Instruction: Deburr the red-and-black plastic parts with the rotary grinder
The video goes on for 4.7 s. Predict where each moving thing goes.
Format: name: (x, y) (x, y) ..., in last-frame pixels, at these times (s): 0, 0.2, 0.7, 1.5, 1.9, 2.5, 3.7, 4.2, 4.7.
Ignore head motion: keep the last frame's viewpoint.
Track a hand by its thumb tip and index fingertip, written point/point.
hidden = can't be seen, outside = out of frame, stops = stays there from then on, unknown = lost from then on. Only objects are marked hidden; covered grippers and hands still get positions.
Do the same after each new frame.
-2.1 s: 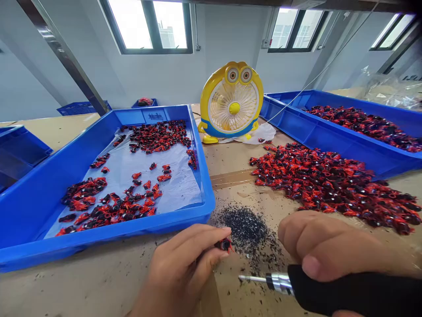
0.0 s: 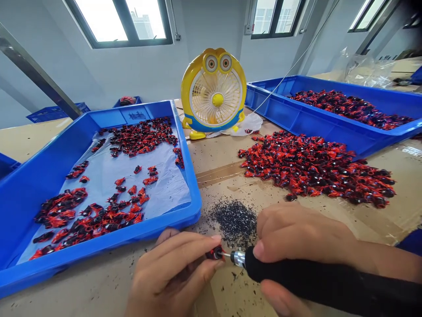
black rotary grinder: (320, 280) (320, 282) (321, 280) (321, 277) (313, 261) (323, 249) (326, 253) (312, 252) (310, 252)
left hand: (213, 256)/(221, 241) (213, 257)/(221, 242) (215, 255)/(222, 244) (214, 253)/(222, 239) (217, 247)/(226, 242) (217, 255)/(224, 243) (213, 254)/(222, 245) (214, 256)/(225, 245) (210, 256)/(222, 248)
right hand: (262, 297)/(255, 263) (259, 298)/(256, 263) (252, 279)/(254, 262) (255, 269)/(257, 262) (249, 260)/(255, 251) (252, 254)/(265, 247) (260, 257)/(267, 244) (245, 258)/(252, 247) (246, 260)/(253, 248)

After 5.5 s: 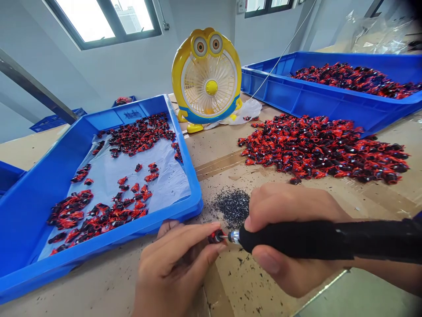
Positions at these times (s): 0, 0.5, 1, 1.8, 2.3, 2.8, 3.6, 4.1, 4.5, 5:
black rotary grinder: (311, 240) (324, 228) (321, 236) (324, 248) (328, 246) (327, 245) (326, 241) (325, 240) (312, 236) (308, 229)
red-and-black plastic part: (216, 236) (213, 235) (211, 237) (222, 243) (219, 238) (216, 240) (220, 240) (221, 240) stops
left hand: (212, 241)/(221, 232) (201, 233)/(212, 225) (202, 232)/(207, 231) (216, 241)/(229, 232) (207, 240)/(220, 227) (209, 236)/(218, 227) (212, 239)/(220, 232) (211, 240)/(219, 234) (218, 238)/(222, 236) (218, 239)/(223, 236)
right hand: (244, 246)/(248, 234) (262, 240)/(270, 227) (268, 258)/(264, 237) (291, 264)/(277, 241) (273, 288)/(279, 241) (272, 258)/(279, 241) (271, 262)/(274, 240) (262, 256)/(269, 240) (248, 240)/(249, 232) (246, 237)/(254, 234)

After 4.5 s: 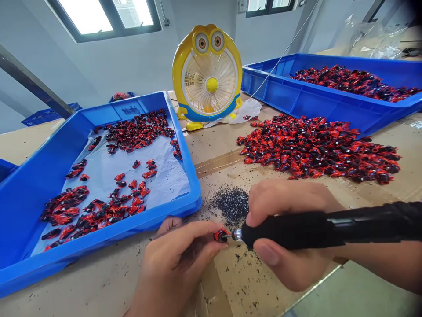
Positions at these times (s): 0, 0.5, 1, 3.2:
black rotary grinder: (310, 230) (306, 223) (317, 218) hidden
left hand: (216, 234)/(221, 231) (217, 235)/(221, 232) (203, 232)/(212, 227) (175, 118)/(169, 138)
right hand: (247, 234)/(248, 227) (246, 232)/(253, 228) (254, 233)/(263, 227) unknown

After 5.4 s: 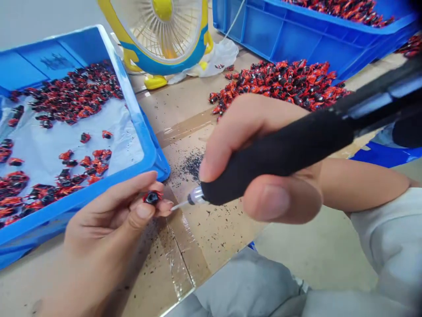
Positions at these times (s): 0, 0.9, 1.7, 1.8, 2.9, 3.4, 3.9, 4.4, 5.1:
black rotary grinder: (297, 145) hidden (238, 200) (243, 202) (240, 208) (246, 208) (237, 207) (245, 207) (240, 208)
red-and-black plastic part: (153, 198) (165, 208) (172, 215) (174, 217) (177, 217) stops
left hand: (160, 200)/(148, 182) (176, 209)/(170, 193) (188, 219)/(180, 201) (189, 220)/(179, 202) (191, 222)/(187, 204) (193, 221)/(188, 205) (192, 225)/(188, 206) stops

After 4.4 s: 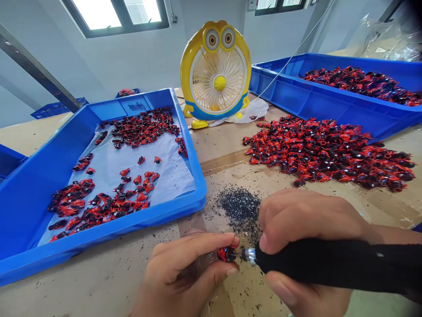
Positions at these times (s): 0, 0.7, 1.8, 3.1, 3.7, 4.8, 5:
black rotary grinder: (324, 262) (326, 262) (350, 255) (329, 283) (330, 286) (339, 295) (335, 295)
red-and-black plastic part: (227, 254) (227, 255) (226, 257) (230, 261) stops
right hand: (254, 267)/(266, 255) (263, 273)/(264, 254) outside/(278, 254) (262, 295)/(283, 278) (259, 271)/(274, 277) (272, 291)/(280, 279) (252, 315)/(256, 267)

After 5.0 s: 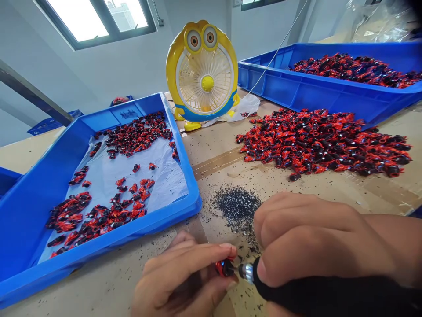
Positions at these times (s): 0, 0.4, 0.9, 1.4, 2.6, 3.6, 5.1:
black rotary grinder: (326, 295) (323, 281) (325, 267) (319, 219) (331, 201) (322, 245) (337, 262)
red-and-black plastic part: (226, 267) (223, 264) (222, 260) (210, 243) (194, 235) (197, 245) (223, 266)
left hand: (232, 268)/(235, 251) (227, 264)/(234, 251) (228, 263)/(231, 249) (215, 244)/(220, 235) (198, 233)/(202, 224) (195, 248)/(200, 225) (227, 267)/(238, 253)
right hand: outside/(248, 270) (256, 301)/(268, 283) (283, 286)/(272, 263) (252, 246)/(268, 219) (271, 230)/(260, 205) unknown

